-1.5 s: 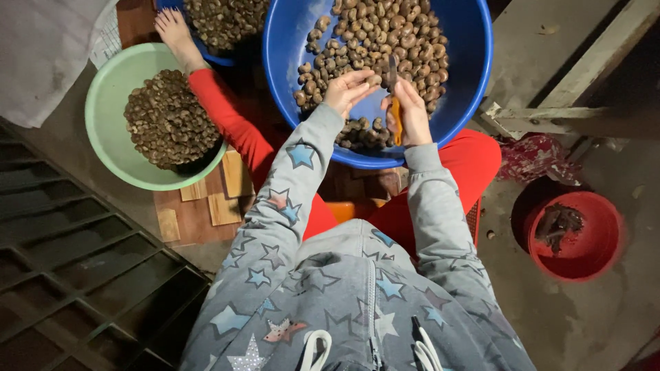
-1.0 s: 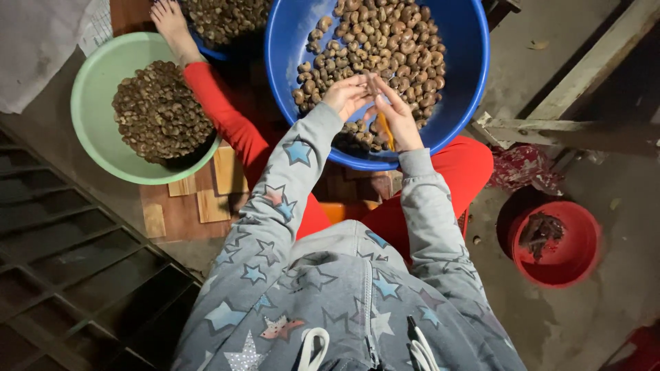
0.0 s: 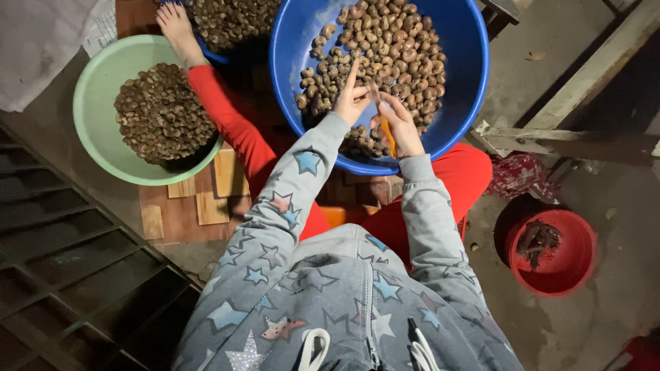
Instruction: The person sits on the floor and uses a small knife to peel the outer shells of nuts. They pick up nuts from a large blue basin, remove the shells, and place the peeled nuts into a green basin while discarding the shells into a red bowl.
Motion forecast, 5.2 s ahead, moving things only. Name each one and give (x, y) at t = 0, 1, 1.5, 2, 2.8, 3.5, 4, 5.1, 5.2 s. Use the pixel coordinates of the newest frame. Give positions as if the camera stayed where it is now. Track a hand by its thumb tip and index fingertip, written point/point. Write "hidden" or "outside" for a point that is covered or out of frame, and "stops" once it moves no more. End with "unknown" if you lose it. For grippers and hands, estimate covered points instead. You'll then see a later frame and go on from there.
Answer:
left hand: (369, 100)/(354, 61) (374, 101)/(374, 84) (370, 105)/(367, 76) (370, 103)/(360, 71) (370, 83)/(373, 82) (370, 86)/(370, 76) (373, 97)/(366, 70) (379, 95)/(379, 85) (377, 93)/(376, 84)
right hand: (385, 103)/(376, 94) (387, 103)/(381, 92) (379, 108)/(377, 94) (386, 105)/(379, 97) (393, 99)/(385, 85) (394, 98)/(385, 87) (392, 99)/(384, 87) (395, 99)/(388, 87) (397, 98)/(389, 87)

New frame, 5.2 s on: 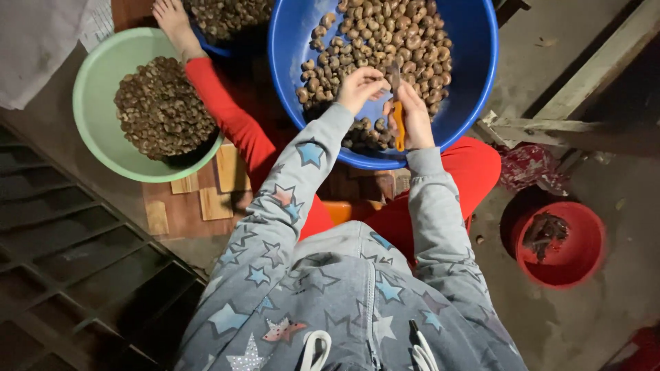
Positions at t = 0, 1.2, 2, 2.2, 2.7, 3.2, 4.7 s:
small knife with orange handle: (397, 101) (391, 104) (467, 133) (531, 217) (504, 133) (388, 97) (397, 95)
left hand: (382, 82)/(382, 73) (380, 83)/(380, 73) (387, 104)/(388, 106) (374, 122)/(381, 119) (385, 80)/(390, 69) (373, 81)/(373, 61) (378, 78)/(379, 71)
right hand: (403, 88)/(395, 76) (399, 91)/(395, 75) (444, 128)/(447, 116) (506, 211)/(507, 204) (504, 132)/(495, 121) (393, 88)/(387, 75) (404, 87)/(397, 76)

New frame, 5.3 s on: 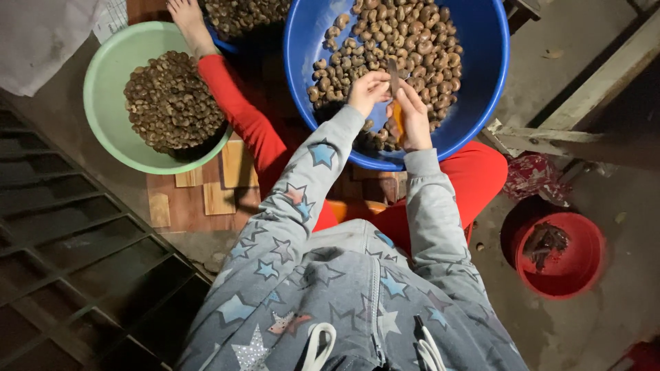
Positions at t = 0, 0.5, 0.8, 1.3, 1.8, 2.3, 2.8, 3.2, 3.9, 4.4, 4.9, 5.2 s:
small knife with orange handle: (396, 101) (415, 84) (403, 91) (412, 86) (399, 97) (408, 93) (401, 96) (396, 95) (408, 91) (388, 96) (393, 94) (394, 93)
small brown nut: (388, 86) (398, 80) (396, 81) (392, 79) (391, 81) (393, 82) (391, 80) (392, 80) (389, 77) (381, 80) (385, 75) (386, 72)
left hand: (388, 81)/(389, 73) (393, 79)/(395, 69) (395, 79)/(392, 72) (393, 76)/(391, 69) (392, 78)/(391, 70) (391, 78)/(392, 69) (389, 76)/(388, 68) (389, 76)/(389, 69) (386, 74)/(386, 67) (382, 69)/(386, 68) (383, 67)/(388, 61) (384, 67)/(390, 59)
right hand: (405, 88)/(398, 79) (419, 83)/(409, 78) (411, 87)/(401, 80) (418, 81)/(399, 94) (409, 86)/(402, 76) (413, 84)/(404, 78) (411, 85)/(404, 72) (404, 86)/(399, 77) (416, 84)/(406, 80) (389, 91)/(390, 72) (400, 85)/(395, 70) (401, 84)/(396, 69)

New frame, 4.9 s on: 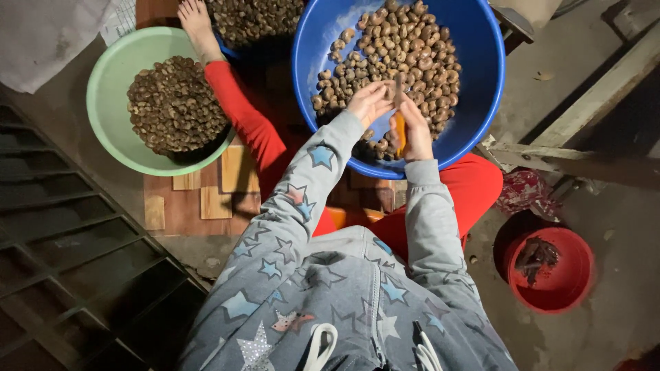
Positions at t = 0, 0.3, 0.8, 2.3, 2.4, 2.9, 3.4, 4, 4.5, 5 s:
small knife with orange handle: (398, 110) (398, 110) (405, 104) (398, 96) (404, 91) (420, 68) (516, 247) (626, 200) (469, 97) (445, 71)
large blue basin of nuts: (398, 75) (398, 75) (398, 75) (398, 75) (398, 75) (398, 75) (391, 62) (399, 56) (385, 55) (399, 44)
left hand: (388, 84)/(393, 79) (390, 84)/(395, 77) (388, 84)/(395, 76) (387, 75)/(391, 67) (387, 77)/(391, 69) (378, 69)/(380, 60) (394, 129)/(389, 114) (416, 88)/(414, 84) (412, 84)/(409, 85) (388, 118)/(388, 115)
right hand: (406, 102)/(400, 88) (407, 101)/(402, 87) (411, 95)/(401, 86) (406, 86)/(398, 79) (399, 88)/(396, 82) (407, 85)/(414, 68) (505, 245)/(505, 241) (595, 197)/(609, 170) (446, 106)/(448, 90) (439, 83)/(441, 75)

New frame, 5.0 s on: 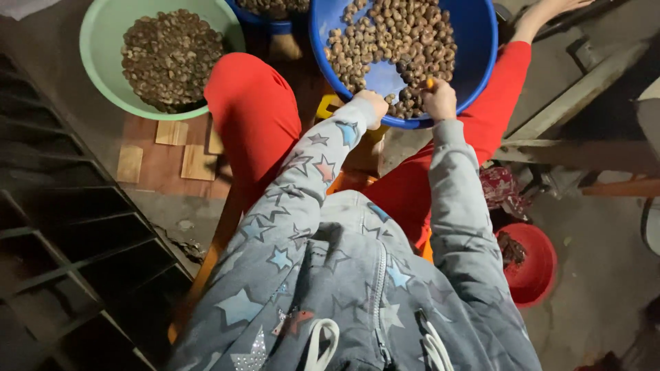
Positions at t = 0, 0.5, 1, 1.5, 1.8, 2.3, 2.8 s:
small knife with orange handle: (428, 81) (409, 84) (409, 76) (401, 80) (414, 77) (409, 85) (401, 88)
left hand: (375, 118)/(374, 116) (371, 123)/(371, 119) (401, 103)/(387, 105) (400, 119)/(379, 118) (395, 84)/(398, 79) (381, 77)/(383, 71) (383, 76)/(386, 69)
right hand: (422, 92)/(424, 85) (406, 105)/(410, 96) (404, 86)/(410, 85) (400, 94)/(405, 96) (401, 80)/(400, 83) (416, 82)/(404, 78) (410, 82)/(400, 75)

